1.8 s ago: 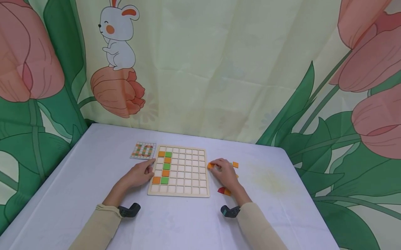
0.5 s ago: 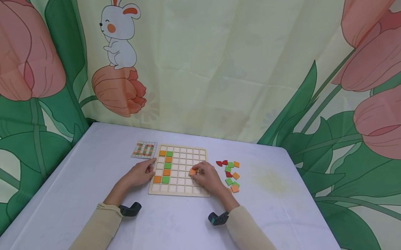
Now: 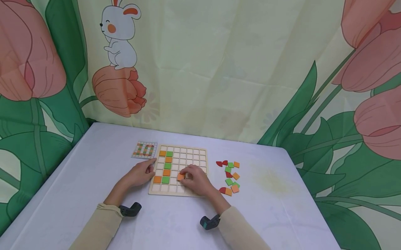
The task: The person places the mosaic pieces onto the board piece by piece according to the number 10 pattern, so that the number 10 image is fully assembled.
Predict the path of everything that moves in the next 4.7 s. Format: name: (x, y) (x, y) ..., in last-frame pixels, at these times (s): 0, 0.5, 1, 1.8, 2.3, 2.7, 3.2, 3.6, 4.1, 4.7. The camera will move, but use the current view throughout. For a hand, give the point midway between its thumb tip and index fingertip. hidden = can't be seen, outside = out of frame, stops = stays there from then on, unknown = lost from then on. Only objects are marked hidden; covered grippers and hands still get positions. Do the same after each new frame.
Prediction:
right hand: (181, 178) (174, 180) (174, 181) (185, 179) (195, 178) (204, 180) (215, 184) (222, 189) (223, 191) (218, 187)

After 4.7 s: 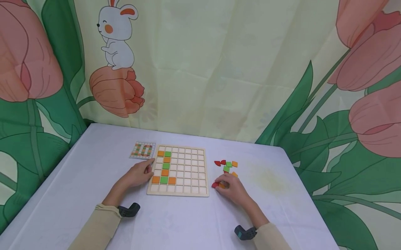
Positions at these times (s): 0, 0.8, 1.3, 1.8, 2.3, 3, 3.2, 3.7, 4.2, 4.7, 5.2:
red quarter-circle tile: (215, 185) (201, 172) (193, 167) (186, 166) (185, 163) (183, 158) stops
right hand: (216, 186) (202, 173) (194, 168) (188, 166) (186, 164) (186, 159) (185, 158) (183, 157) (185, 157) (190, 158) (196, 163)

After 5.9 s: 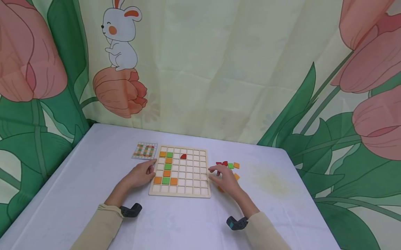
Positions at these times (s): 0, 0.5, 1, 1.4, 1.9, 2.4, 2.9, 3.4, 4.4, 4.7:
orange square tile: (221, 190) (221, 188) (222, 188) (221, 187) (215, 181) (206, 176) (199, 171) (197, 165) (190, 157) (189, 157)
right hand: (210, 174) (219, 184) (222, 189) (221, 188) (216, 182) (206, 177) (199, 172) (198, 166) (190, 158) (190, 157)

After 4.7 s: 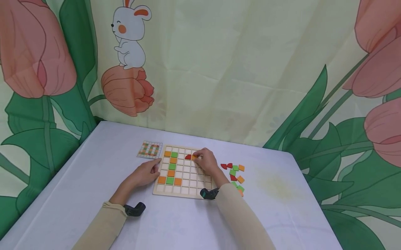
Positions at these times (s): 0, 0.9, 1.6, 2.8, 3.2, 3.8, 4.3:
red quarter-circle tile: (224, 166) hidden (224, 166) (218, 168) (218, 169) (216, 167) (213, 162)
right hand: (195, 158) (210, 162) (223, 167) (220, 170) (218, 170) (216, 169) (212, 164)

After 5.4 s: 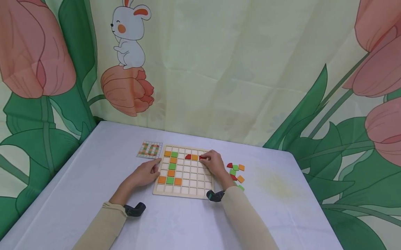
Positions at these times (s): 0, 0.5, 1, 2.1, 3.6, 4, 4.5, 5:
green square tile: hidden hidden hidden (233, 171) (228, 171) (218, 169) (206, 166) (201, 165)
right hand: (202, 159) (201, 159) (207, 161) (230, 171) (230, 173) (221, 170) (208, 167) (203, 165)

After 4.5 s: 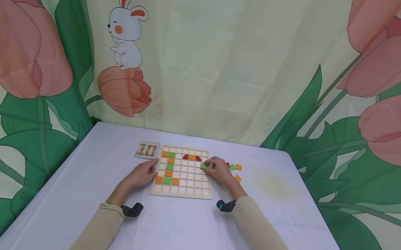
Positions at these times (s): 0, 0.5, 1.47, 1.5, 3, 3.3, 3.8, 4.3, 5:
green square tile: (232, 167) (232, 167) hidden hidden (229, 169) (222, 167) (203, 165) (190, 163) (184, 162)
right hand: (206, 167) (200, 165) (213, 165) (214, 165) (230, 170) (223, 167) (204, 166) (192, 164) (186, 163)

